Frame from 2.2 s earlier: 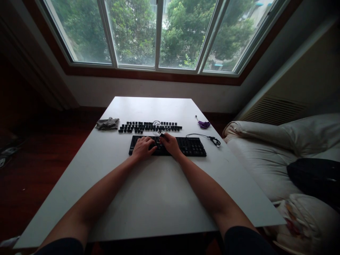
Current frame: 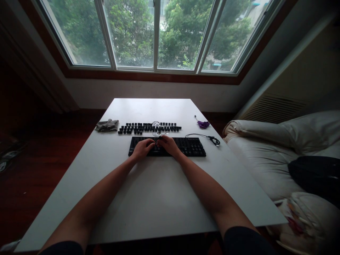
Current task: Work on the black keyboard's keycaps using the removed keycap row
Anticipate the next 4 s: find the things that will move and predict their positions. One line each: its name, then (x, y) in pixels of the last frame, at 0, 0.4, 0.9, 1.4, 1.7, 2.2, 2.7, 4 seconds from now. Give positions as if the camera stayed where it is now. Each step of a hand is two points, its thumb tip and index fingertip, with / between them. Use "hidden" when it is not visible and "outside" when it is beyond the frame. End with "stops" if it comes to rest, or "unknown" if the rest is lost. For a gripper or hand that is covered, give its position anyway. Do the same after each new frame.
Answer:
black keycap: (156, 142) (155, 141) (154, 140) (153, 139) (151, 138) (148, 137) (151, 140) (146, 131)
left hand: (155, 144)/(156, 143) (154, 144)/(154, 141) (153, 141)/(152, 142) (153, 142)/(154, 140) (150, 140)/(153, 139) (150, 140)/(149, 136) (151, 143)/(152, 138) (145, 134)/(146, 132)

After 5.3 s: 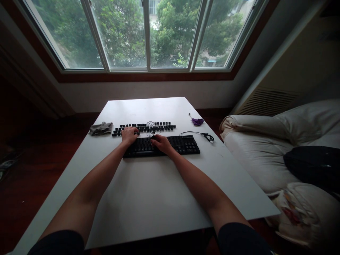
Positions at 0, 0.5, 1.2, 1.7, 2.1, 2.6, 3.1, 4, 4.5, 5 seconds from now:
left hand: (136, 135)/(138, 132) (135, 134)/(137, 132) (146, 143)/(147, 142) (153, 152)/(153, 149) (153, 153)/(153, 150) (151, 150)/(152, 149) stops
right hand: (151, 141)/(152, 141) (151, 141)/(152, 141) (155, 136)/(156, 134) (153, 137)/(154, 137) (153, 137)/(153, 138) (152, 141)/(153, 141) (155, 136)/(154, 137) (153, 141)/(153, 142) (153, 143)/(152, 143) (160, 137)/(158, 137)

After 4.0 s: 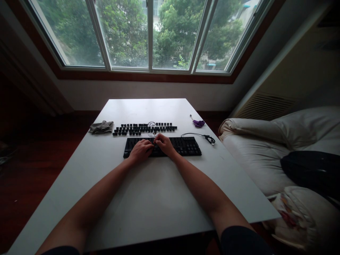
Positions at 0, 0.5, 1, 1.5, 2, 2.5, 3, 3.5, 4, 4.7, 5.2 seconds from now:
metal keycap puller: (156, 139) (155, 140) (161, 136) (161, 137) (163, 136) (161, 138) (161, 137) (158, 137) (156, 138) (163, 138) (160, 138)
right hand: (157, 141)/(157, 142) (156, 143)/(155, 144) (163, 137)/(162, 138) (160, 134)/(161, 141) (166, 132)/(164, 137) (161, 134)/(161, 141) (163, 132)/(161, 139) (157, 135)/(158, 141) (155, 137)/(155, 141) (164, 133)/(162, 139) (160, 135)/(160, 141)

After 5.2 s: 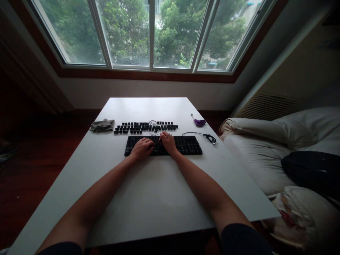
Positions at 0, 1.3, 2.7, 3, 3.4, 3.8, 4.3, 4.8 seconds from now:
left hand: (153, 148)/(154, 147) (151, 142)/(152, 140) (151, 144)/(153, 138) (152, 146)/(155, 141) (152, 146)/(155, 141) (153, 146)/(156, 142) (152, 145)/(155, 141) (146, 137)/(148, 134)

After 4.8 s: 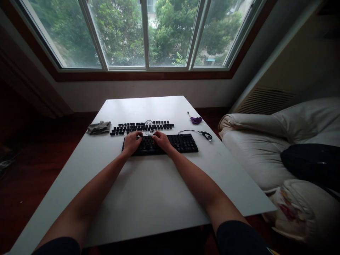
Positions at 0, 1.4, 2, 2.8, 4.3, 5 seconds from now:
black keycap: (142, 137) (145, 133) (149, 137) (150, 139) (142, 131) hidden
left hand: (141, 137)/(143, 134) (144, 134)/(145, 133) (147, 142)/(149, 137) (148, 146)/(152, 142) (141, 133)/(142, 131) (146, 136)/(147, 134)
right hand: (152, 136)/(154, 137) (153, 135)/(155, 137) (154, 134)/(156, 135) (153, 135)/(155, 137) (153, 134)/(155, 136) (157, 130)/(159, 132)

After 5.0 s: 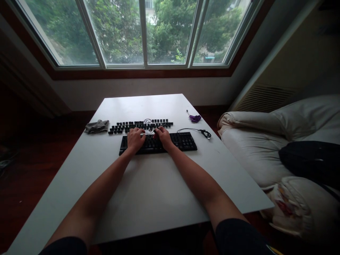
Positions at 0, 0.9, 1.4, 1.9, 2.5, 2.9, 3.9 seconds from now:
black keyboard: (158, 143) (151, 144) stops
left hand: (145, 135)/(145, 133) (150, 152)/(149, 145) (148, 150)/(147, 147) (148, 149)/(147, 147) (149, 142)/(150, 140) (149, 142)/(151, 135) (151, 139)/(152, 133)
right hand: (156, 129)/(157, 131) (155, 130)/(157, 131) (150, 138)/(152, 137) (151, 135)/(153, 135) (151, 133)/(154, 134) stops

